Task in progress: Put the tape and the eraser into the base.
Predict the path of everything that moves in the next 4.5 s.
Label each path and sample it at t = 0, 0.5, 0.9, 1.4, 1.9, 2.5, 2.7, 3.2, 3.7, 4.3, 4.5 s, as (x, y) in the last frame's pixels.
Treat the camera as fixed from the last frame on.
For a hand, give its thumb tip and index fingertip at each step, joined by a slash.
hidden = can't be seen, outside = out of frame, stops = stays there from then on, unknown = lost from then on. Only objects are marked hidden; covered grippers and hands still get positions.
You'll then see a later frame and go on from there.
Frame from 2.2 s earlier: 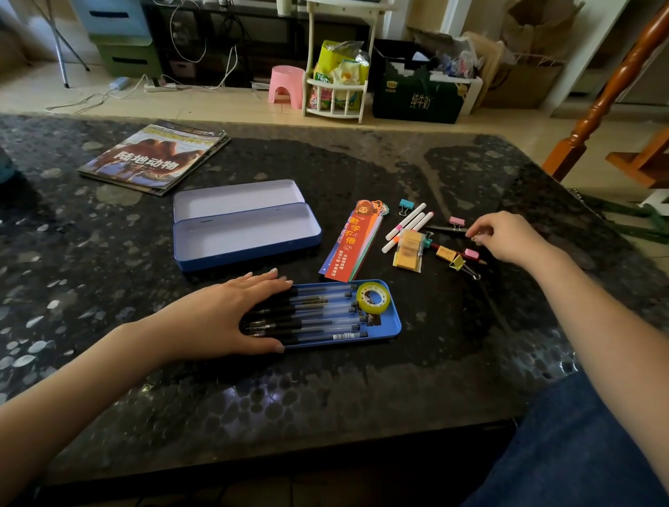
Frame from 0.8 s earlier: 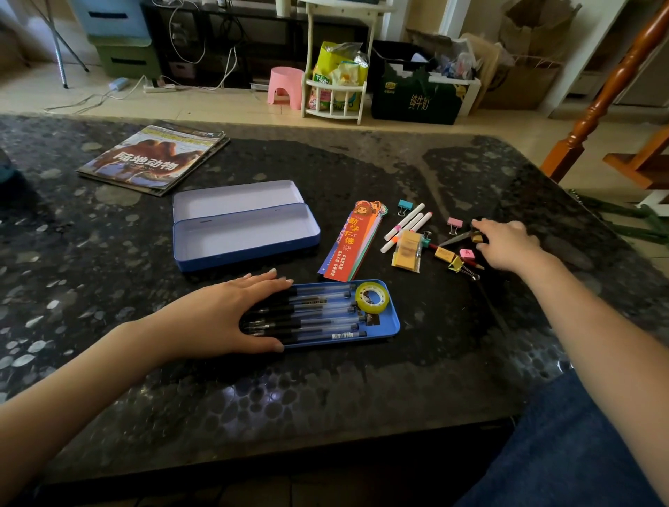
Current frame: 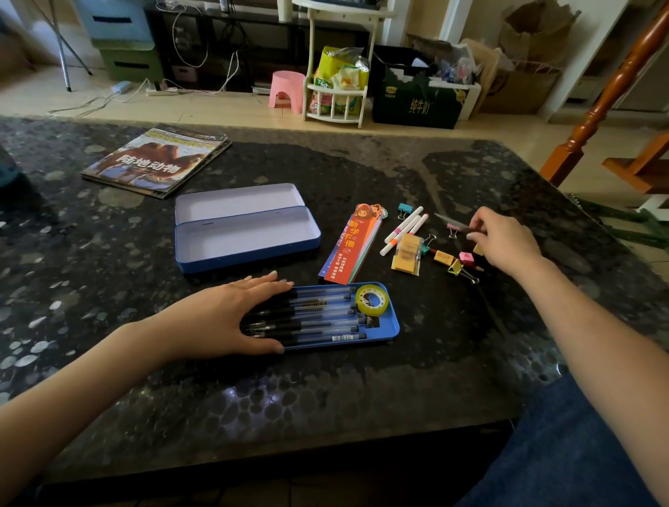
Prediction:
black-handled scissors: (462, 225) (466, 237) (463, 239) (480, 245) stops
small yellow eraser: (444, 257) (444, 257) (444, 257) (444, 257) (445, 258) (363, 278) (332, 306) (387, 318) (384, 329) stops
small yellow eraser: (478, 249) (478, 248) hidden hidden hidden hidden (315, 287) (307, 291) (323, 314) stops
left hand: (285, 351)/(300, 280) (285, 352)/(299, 280) (285, 351)/(299, 280) (285, 352)/(299, 282) (286, 351)/(299, 282) (326, 305)/(332, 260) (326, 296)/(323, 279) (319, 307)/(316, 280) (329, 333)/(331, 302) (331, 334)/(333, 305) (334, 331)/(330, 300)
right hand: (468, 233)/(470, 227) (486, 230)/(470, 224) (476, 240)/(470, 235) (458, 249)/(462, 246) (441, 256)/(437, 239) (347, 270)/(349, 265) (313, 293)/(311, 285) (377, 307)/(379, 303) (370, 318)/(376, 312) (358, 292)/(366, 285) (324, 302)/(321, 288)

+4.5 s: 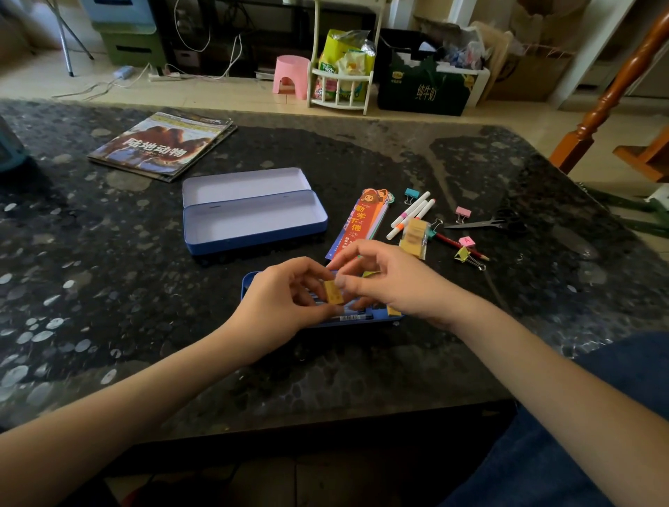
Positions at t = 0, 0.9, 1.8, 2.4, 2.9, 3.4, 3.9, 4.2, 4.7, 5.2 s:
small yellow eraser: (333, 292) (380, 310) stops
small pink eraser: (466, 241) (466, 241) (466, 241) (466, 241) (466, 241) (466, 241) (464, 240) (437, 252) (378, 279) (378, 280)
left hand: (342, 311)/(339, 280) (337, 329)/(341, 305) (334, 328)/(341, 310) (333, 325)/(341, 309) (336, 326)/(340, 310) (318, 295)/(315, 261) (309, 290)/(315, 261) (309, 300)/(327, 267) stops
right hand: (333, 282)/(329, 268) (369, 303)/(374, 299) (384, 296)/(380, 294) (387, 283)/(384, 283) (409, 251)/(405, 251) (484, 211)/(470, 192) (452, 240)/(458, 233) (387, 261)/(387, 252) (374, 273)/(373, 265) (368, 283)/(373, 278)

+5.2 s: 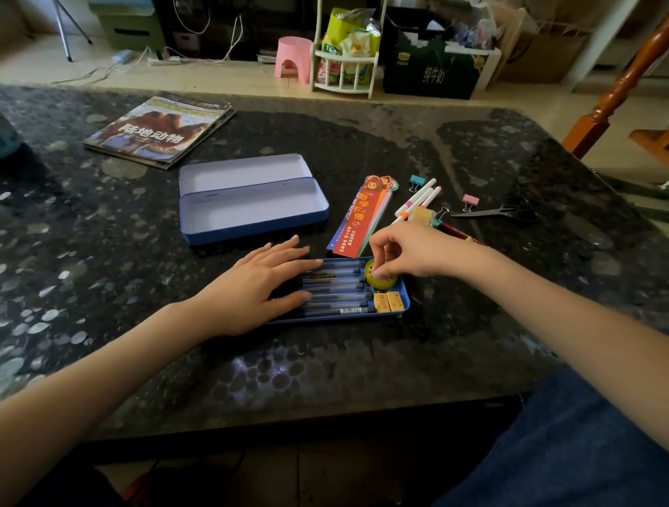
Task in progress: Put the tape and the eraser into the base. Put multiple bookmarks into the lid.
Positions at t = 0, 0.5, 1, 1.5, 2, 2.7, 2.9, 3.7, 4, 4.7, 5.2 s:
yellow tape roll: (380, 275) (380, 275) (380, 275) (380, 275) (373, 272) (361, 266) (318, 231) hidden hidden (303, 198) (303, 198)
small pink eraser: (380, 272) (381, 272) (302, 198) stops
blue tray of pens: (328, 291) (328, 291) (328, 291) (328, 291) (313, 288) (290, 280) (245, 242) (207, 204) stops
blue hinged pencil tin: (251, 197) (251, 197) (251, 197) (251, 197) (253, 191) (218, 149) (190, 125) (268, 204) (271, 247) (244, 295) (259, 293)
red cartoon bookmark: (360, 215) (360, 215) (360, 215) (360, 215) (360, 215) (360, 215) (360, 215) (360, 215) (360, 215) (345, 211) (342, 212)
orange cartoon bookmark: hidden hidden hidden hidden (375, 203) (375, 203) (375, 203) (375, 203) (375, 203) (367, 216) (363, 219)
blue cartoon bookmark: (341, 228) (341, 228) (341, 228) (341, 228) (341, 228) (341, 228) hidden hidden hidden (362, 213) (336, 201)
green cartoon bookmark: (379, 212) (379, 212) (379, 212) (379, 212) hidden hidden hidden hidden hidden (377, 223) (373, 226)
left hand: (310, 294)/(324, 258) (311, 294)/(325, 259) (303, 292)/(326, 261) (279, 323)/(289, 256) (230, 232)/(231, 210) (194, 198)/(198, 191) (175, 178)/(178, 170) (236, 243)/(237, 237) (207, 211)/(197, 202) (186, 244)/(181, 243) (183, 245)/(184, 245)
right hand: (370, 274)/(375, 269) (375, 268)/(385, 256) (433, 212)/(425, 211) (370, 269)/(363, 228) (337, 312)/(320, 237) (331, 311)/(318, 236) (290, 271)/(284, 201) (334, 190)/(332, 198) (349, 246)/(350, 233) (368, 175)/(390, 169) (325, 167)/(365, 171)

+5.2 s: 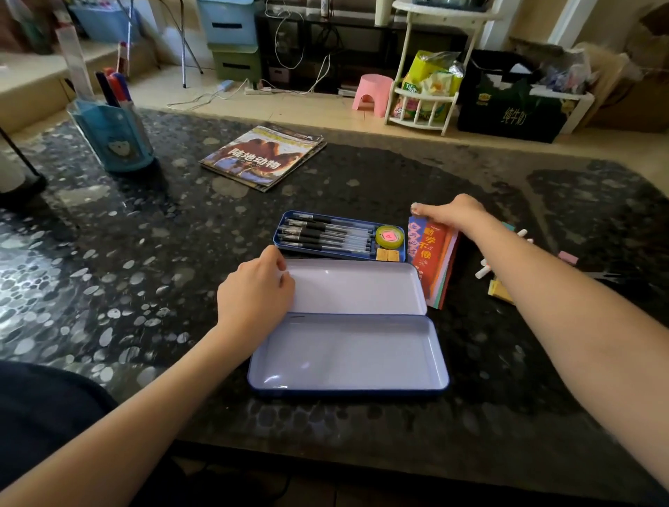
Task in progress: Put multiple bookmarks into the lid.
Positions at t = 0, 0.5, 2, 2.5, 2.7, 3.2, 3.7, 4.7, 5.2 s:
red cartoon bookmark: (431, 254) (432, 249) (483, 294) (440, 291) (401, 270) (371, 273) (402, 328) (371, 359) (409, 360)
orange cartoon bookmark: (443, 261) hidden hidden hidden (380, 267) (353, 295) (281, 239) (307, 249) (334, 282)
blue cartoon bookmark: (415, 238) (411, 238) (448, 302) (396, 294) (363, 278) (320, 290) (248, 249) (277, 254) (304, 297)
lilac cartoon bookmark: hidden hidden (521, 378) (460, 390) (405, 373) (388, 371) (336, 319) (352, 340) (387, 366)
green cartoon bookmark: (450, 269) (438, 297) (542, 383) (486, 396) (429, 375) (412, 366) (348, 309) (364, 330) hidden
left hand: (280, 265)/(279, 265) (281, 266)/(279, 264) (400, 363)/(410, 294) (422, 277)/(431, 269) (390, 259)/(389, 250) (350, 269)/(348, 264) (280, 227)/(269, 221) (309, 234)/(296, 227) (336, 272)/(322, 268)
right hand: (410, 205)/(448, 212) (407, 220)/(416, 223) (407, 254)/(406, 237) (378, 235)/(383, 217) (384, 245)/(405, 243) (383, 292)/(382, 292) (421, 313)/(407, 306) (413, 328)/(381, 342) (400, 302)/(376, 312)

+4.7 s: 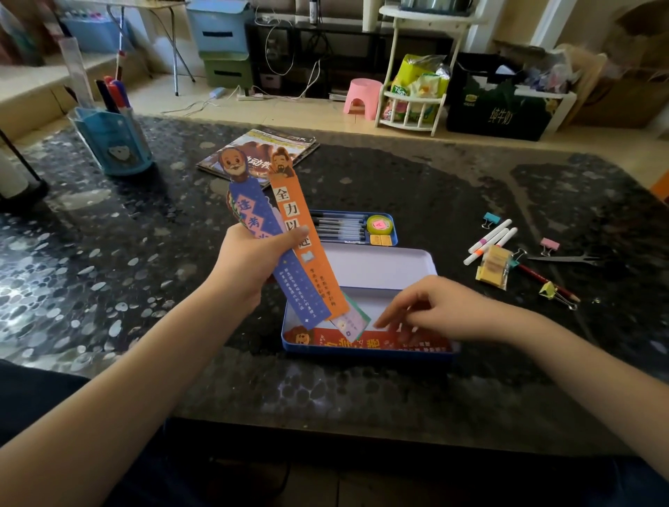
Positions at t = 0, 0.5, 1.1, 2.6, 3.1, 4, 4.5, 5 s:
red cartoon bookmark: (368, 341) (403, 341) (403, 341) hidden hidden hidden hidden hidden
orange cartoon bookmark: (304, 236) (330, 269) (375, 264) (346, 339) (346, 339) (346, 339) hidden hidden
blue cartoon bookmark: (276, 243) (302, 285) (307, 273) (323, 274) (344, 238) (358, 331) (369, 339) (362, 338)
lilac cartoon bookmark: (349, 324) (383, 349) (359, 304) (370, 307) (390, 317) (285, 219) (291, 222) (300, 231)
green cartoon bookmark: (360, 313) hidden hidden hidden (342, 283) (276, 228) (282, 234) (291, 243)
dark red cartoon bookmark: hidden hidden hidden (386, 355) (358, 322) (297, 258) (304, 268) (311, 279)
left hand: (305, 225)/(293, 220) (332, 262)/(318, 259) (319, 246)/(322, 250) (342, 244)/(344, 253) (350, 257)/(347, 252) (274, 193)/(267, 198) (286, 200)/(277, 205) (297, 211)/(290, 215)
right hand: (407, 312)/(377, 325) (394, 288)/(371, 297) (385, 264)/(388, 265) (347, 313)/(356, 297) (362, 284)/(370, 279) (411, 315)/(384, 306) (410, 333)/(389, 323) (400, 333)/(352, 345)

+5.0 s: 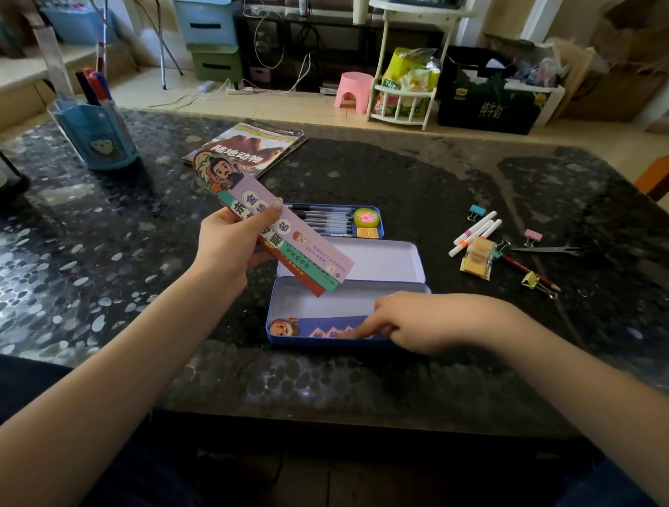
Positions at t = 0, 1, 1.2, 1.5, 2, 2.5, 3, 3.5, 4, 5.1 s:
lilac cartoon bookmark: (284, 224) (329, 259) (351, 253) (371, 283) (350, 331) (351, 332) (354, 331) (353, 332) (312, 329) hidden
green cartoon bookmark: (276, 236) (314, 272) (326, 271) (278, 229) (284, 236) (294, 254) (297, 259) (301, 264) (321, 284) (358, 328)
dark red cartoon bookmark: (296, 272) (325, 310) (340, 315) (299, 256) (305, 273) (308, 294) (309, 301) (312, 310) (326, 325) (281, 224)
left hand: (281, 204)/(275, 208) (326, 239)/(319, 240) (333, 252)/(331, 250) (282, 204)/(274, 210) (281, 198)/(282, 211) (298, 214)/(300, 228) (304, 217)/(304, 233) (307, 221)/(309, 237) (325, 236)/(328, 252) (258, 190)/(283, 206)
right hand: (384, 324)/(338, 336) (347, 285)/(354, 273) (366, 275)/(375, 272) (385, 278)/(388, 276) (374, 325)/(378, 320) (375, 332)/(381, 318) (406, 331)/(400, 316) (368, 323)/(338, 319) (331, 302)/(342, 304) (385, 318)/(385, 314)

